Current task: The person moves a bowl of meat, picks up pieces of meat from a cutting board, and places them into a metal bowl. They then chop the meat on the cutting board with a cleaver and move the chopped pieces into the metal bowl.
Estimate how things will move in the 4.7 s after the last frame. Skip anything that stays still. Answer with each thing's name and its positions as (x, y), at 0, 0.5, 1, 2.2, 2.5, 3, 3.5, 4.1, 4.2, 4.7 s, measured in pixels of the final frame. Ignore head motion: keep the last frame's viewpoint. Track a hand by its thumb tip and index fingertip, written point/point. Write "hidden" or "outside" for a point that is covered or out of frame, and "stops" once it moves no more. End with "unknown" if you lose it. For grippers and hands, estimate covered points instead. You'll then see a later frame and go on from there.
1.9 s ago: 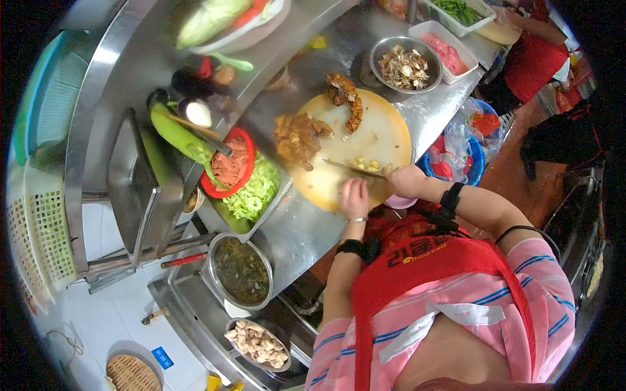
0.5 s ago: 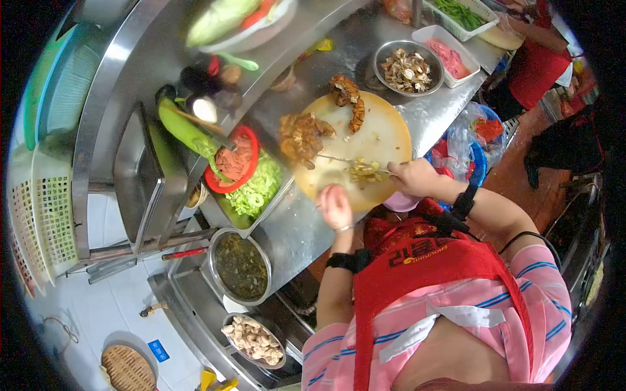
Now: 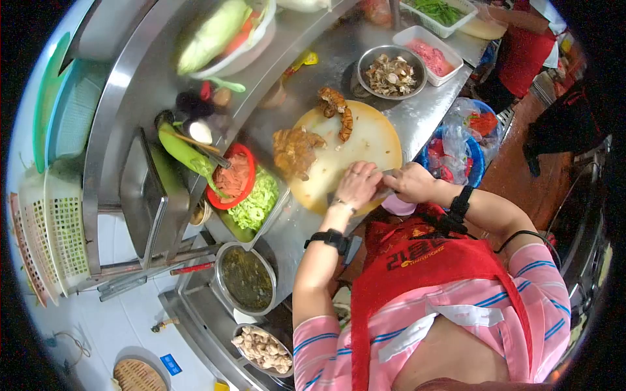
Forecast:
steel cleaver: (379, 186) (400, 187) (412, 175) (390, 167) (387, 169) (374, 173) (364, 175) (356, 177) (355, 182) (350, 182)
left hand: (374, 182)/(377, 174) (344, 171)/(344, 162) (377, 181)/(368, 166) (371, 185)/(353, 169) (367, 187)/(350, 168) (364, 189)/(351, 181) (364, 187)/(357, 181) (357, 193)/(348, 190) (358, 195)/(350, 193) (357, 198)/(348, 194)
right hand: (399, 190)/(392, 182) (445, 192)/(443, 181) (445, 198)/(442, 187) (420, 189)/(419, 178) (421, 191)/(417, 180) (413, 192)/(408, 180) (399, 191)/(399, 184) (396, 190)/(397, 185) (390, 193)/(391, 187) (389, 191)/(386, 184)

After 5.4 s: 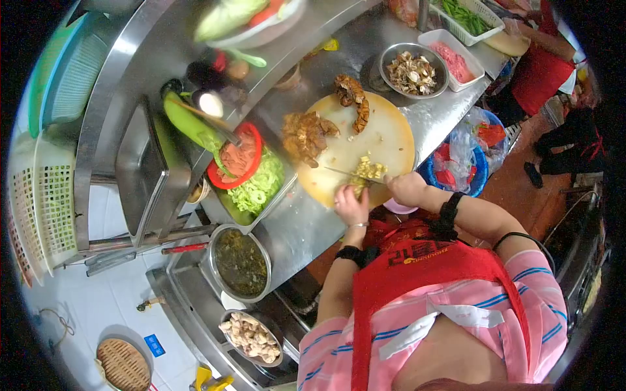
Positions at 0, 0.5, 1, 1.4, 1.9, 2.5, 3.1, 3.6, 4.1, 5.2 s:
left hand: (364, 190)/(352, 186) (360, 192)/(349, 188) (356, 196)/(346, 192) (355, 190)/(348, 188) (353, 191)/(350, 191) (353, 193)/(350, 194) (353, 204)/(344, 201) (352, 198)/(344, 194) stops

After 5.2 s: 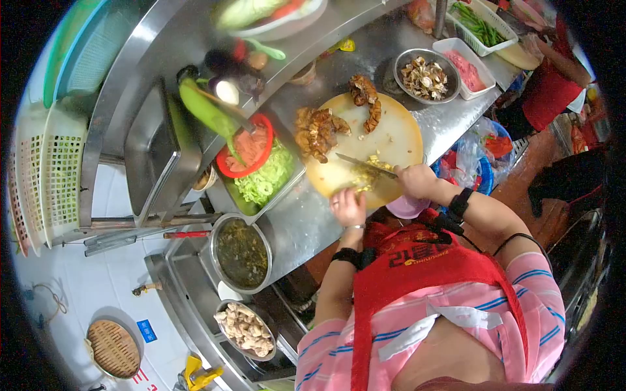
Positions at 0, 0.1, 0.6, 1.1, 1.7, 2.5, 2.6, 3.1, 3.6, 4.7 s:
steel cleaver: (369, 167) (369, 169) (369, 167) (382, 157) (388, 152) (432, 161) (440, 148) (441, 129) (429, 118) (495, 160)
left hand: (360, 193)/(353, 188) (361, 194)/(353, 189) (366, 185)/(360, 181) (380, 171)/(378, 165) (358, 177)/(356, 174) (382, 194)/(368, 165) (375, 187)/(362, 166) (389, 174)/(375, 158) (389, 171)/(381, 161) (521, 235)/(516, 234)
right hand: (403, 182)/(404, 176) (405, 185)/(405, 179) (398, 182)/(403, 176) (406, 176)/(407, 172) (418, 175)/(418, 168) (470, 174)/(469, 160) (473, 171)/(474, 155) (459, 161)/(463, 148) (429, 140)/(429, 130) (513, 217)/(510, 217)

